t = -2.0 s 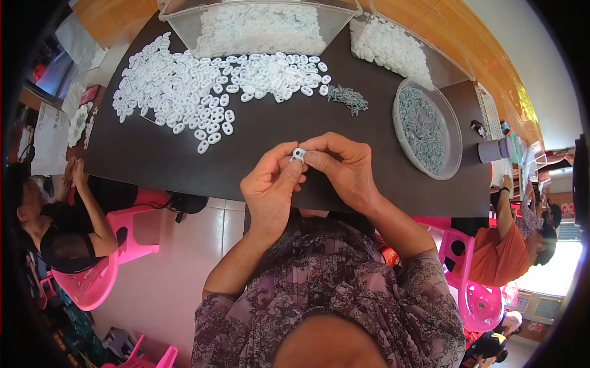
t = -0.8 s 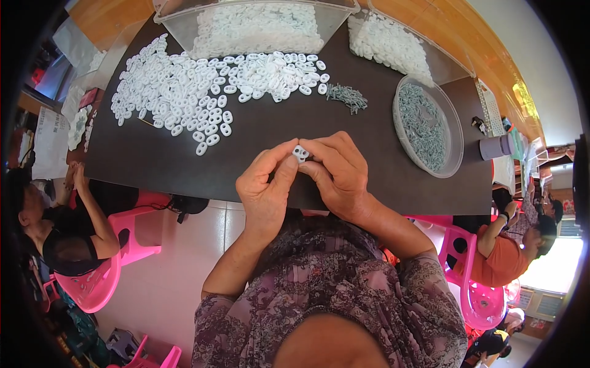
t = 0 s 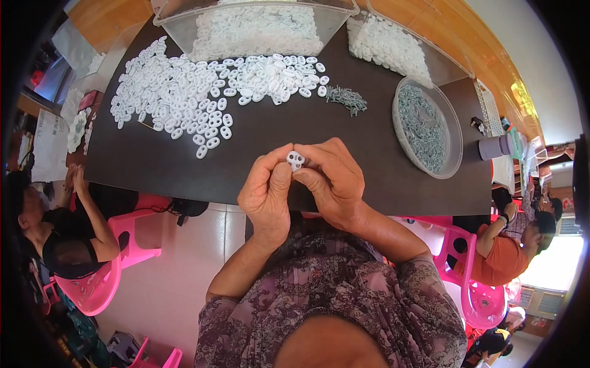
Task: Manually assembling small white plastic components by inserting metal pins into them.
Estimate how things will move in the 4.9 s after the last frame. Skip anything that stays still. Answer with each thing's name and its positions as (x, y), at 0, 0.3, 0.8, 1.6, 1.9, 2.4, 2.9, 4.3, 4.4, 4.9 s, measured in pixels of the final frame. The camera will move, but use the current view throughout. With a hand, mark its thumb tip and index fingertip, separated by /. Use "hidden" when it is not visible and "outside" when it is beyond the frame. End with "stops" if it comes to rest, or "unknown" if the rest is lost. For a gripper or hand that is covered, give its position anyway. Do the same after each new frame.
white oval two-hole plastic shell: (295, 158) (294, 160) (292, 163) (295, 164) (296, 168) (297, 173) hidden hidden hidden hidden
left hand: (284, 163)/(286, 147) (283, 165)/(285, 148) (283, 168)/(285, 153) (282, 169)/(285, 158) (285, 173)/(289, 162) (284, 180)/(287, 169) (239, 119)/(243, 108) (276, 120)/(292, 108) (277, 120)/(291, 110) (278, 119)/(284, 115)
right hand: (301, 170)/(303, 149) (300, 172)/(299, 149) (297, 173)/(296, 150) (291, 178)/(301, 153) (292, 175)/(302, 156) (296, 177)/(302, 162) (398, 55)/(400, 47) (357, 103)/(353, 94) stops

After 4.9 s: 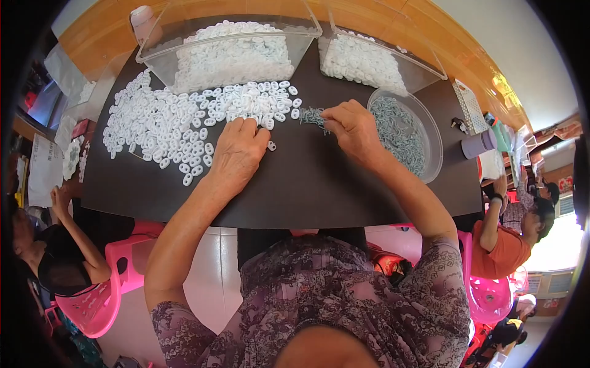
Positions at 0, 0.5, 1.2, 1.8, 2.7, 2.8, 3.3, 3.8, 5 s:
small white plastic insert: hidden hidden hidden hidden (272, 175) (273, 175) (270, 177) (274, 185) (276, 191)
small metal spring pin: hidden hidden hidden hidden (278, 174) (278, 173) (277, 176) (281, 183) (281, 189)
left hand: (255, 145)/(259, 140) (254, 155)/(254, 156) (239, 163)/(242, 156) (242, 159)/(245, 158) (278, 176)/(274, 165) (278, 177)/(275, 167) (272, 180)/(269, 171) (274, 186)/(276, 178) (277, 193)/(276, 187)
right hand: (328, 124)/(326, 117) (326, 137)/(325, 132) (312, 140)/(313, 140) (306, 152)/(309, 151) (286, 175)/(283, 169) (286, 176)/(284, 171) (285, 178)/(284, 166) (289, 185)/(288, 172) (287, 190)/(284, 181)

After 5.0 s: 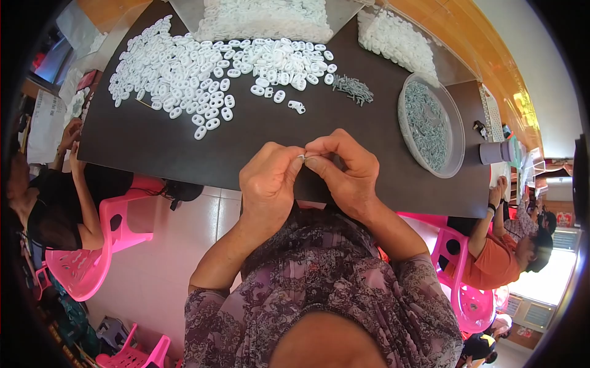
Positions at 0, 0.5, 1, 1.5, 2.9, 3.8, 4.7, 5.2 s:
small white plastic insert: (301, 157) (297, 154) (297, 154) (282, 148) (282, 147) (293, 147) (296, 153) (297, 152)
small metal spring pin: (306, 156) (304, 156) (302, 154) (290, 145) (289, 145) (301, 144) (302, 149) hidden
white oval two-hole plastic shell: (279, 96) (279, 96) (279, 96) (279, 96) (306, 122) (314, 143) (308, 142) (302, 145)
left hand: (301, 160)/(302, 152) (297, 155)/(299, 148) (298, 156)/(299, 149) (282, 148)/(287, 140) (281, 148)/(287, 139) (293, 150)/(298, 140) (297, 156)/(290, 132) (298, 155)/(290, 130)
right hand: (312, 158)/(311, 147) (311, 157)/(310, 145) (306, 155)/(309, 153) (286, 102)/(289, 94) (311, 128)/(310, 118) (319, 140)/(313, 131) (316, 140)/(309, 132) (312, 145)/(305, 136)

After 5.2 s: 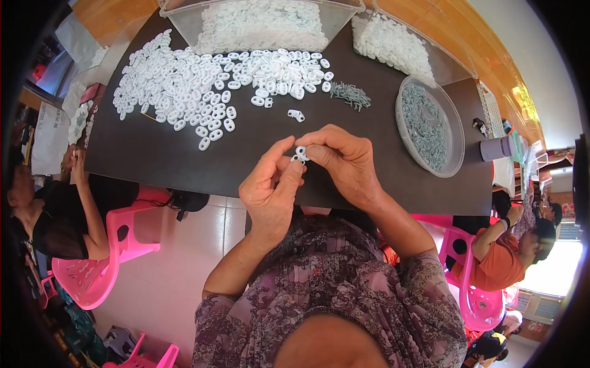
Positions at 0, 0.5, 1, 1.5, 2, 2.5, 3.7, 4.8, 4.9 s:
white oval two-hole plastic shell: (302, 152) (300, 149) (304, 151) (300, 156) (302, 158) (301, 162) (300, 170) (412, 24) (415, 22)
left hand: (298, 162)/(290, 138) (296, 157)/(292, 136) (293, 155)/(297, 140) (294, 161)/(295, 141) (289, 167)/(290, 147) (289, 168)/(289, 147) (289, 177)/(290, 159) (284, 116)/(294, 106) (284, 117)/(293, 108)
right hand: (312, 152)/(304, 143) (308, 157)/(304, 145) (310, 162)/(310, 143) (308, 168)/(305, 145) (300, 173)/(308, 146) (297, 178)/(307, 151) (297, 175)/(305, 158) (416, 31)/(416, 24) (419, 25)/(419, 19)

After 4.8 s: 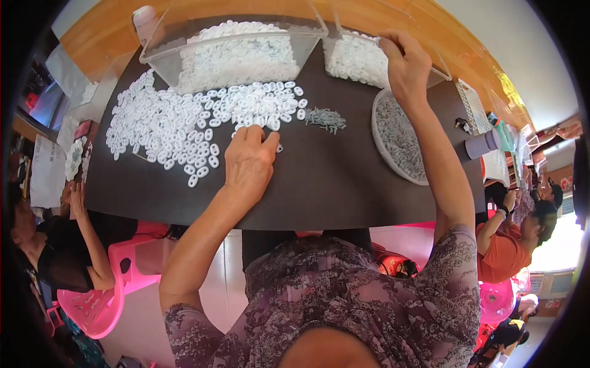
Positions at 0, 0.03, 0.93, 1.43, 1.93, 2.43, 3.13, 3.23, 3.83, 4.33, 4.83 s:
small white plastic insert: hidden hidden (278, 170) (283, 179) (286, 187) (283, 185) (279, 182) stops
small metal spring pin: hidden hidden hidden hidden hidden (308, 159) (287, 179) (287, 180) stops
left hand: (265, 147)/(273, 137) (266, 148)/(273, 139) (275, 171)/(277, 167) (283, 180)/(286, 171) (286, 184)/(289, 176) (278, 176)/(282, 173) (275, 180)/(280, 174) (275, 180)/(280, 173) (279, 185)/(281, 180) (277, 186)/(281, 180) (280, 186)/(284, 184)
right hand: (383, 47)/(382, 40) (386, 40)/(385, 34) (342, 124)/(331, 120) (341, 126)/(327, 124) (334, 135)/(331, 135) (316, 159)/(318, 158) (297, 182)/(294, 176) (296, 182)/(294, 175) (293, 188)/(292, 176) (293, 185)/(293, 175) (290, 189)/(290, 179)

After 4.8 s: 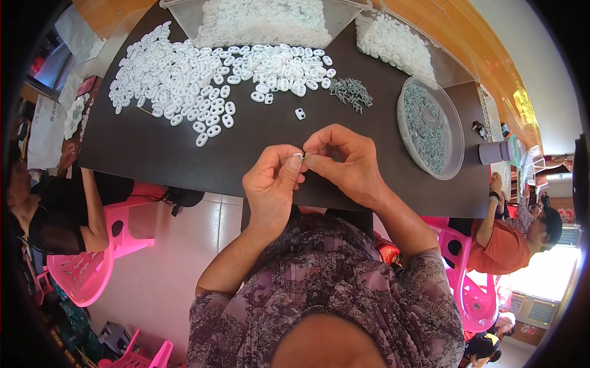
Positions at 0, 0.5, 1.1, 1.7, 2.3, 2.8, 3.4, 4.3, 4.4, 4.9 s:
small white plastic insert: (298, 156) (294, 151) (295, 154) (292, 149) (282, 151) (281, 153) (281, 151) (283, 148) (285, 149) (292, 154)
small metal spring pin: (305, 155) (302, 153) (300, 153) (298, 149) (290, 150) (290, 151) (290, 149) (291, 146) (292, 146) (298, 150)
white oval two-hole plastic shell: (258, 97) (258, 97) (258, 97) (258, 97) (258, 97) (273, 105) (293, 116) (305, 141) stops
left hand: (298, 156)/(302, 155) (293, 152)/(297, 150) (295, 155)/(298, 153) (291, 151)/(295, 149) (278, 153)/(281, 146) (276, 155)/(281, 147) (278, 153)/(280, 141) (281, 152)/(281, 138) unknown
right hand: (308, 161)/(310, 150) (306, 156)/(306, 146) (307, 151)/(308, 151) (307, 150)/(307, 150) (279, 96)/(275, 91) (266, 104)/(259, 103) (296, 120)/(290, 110) (312, 142)/(303, 135) stops

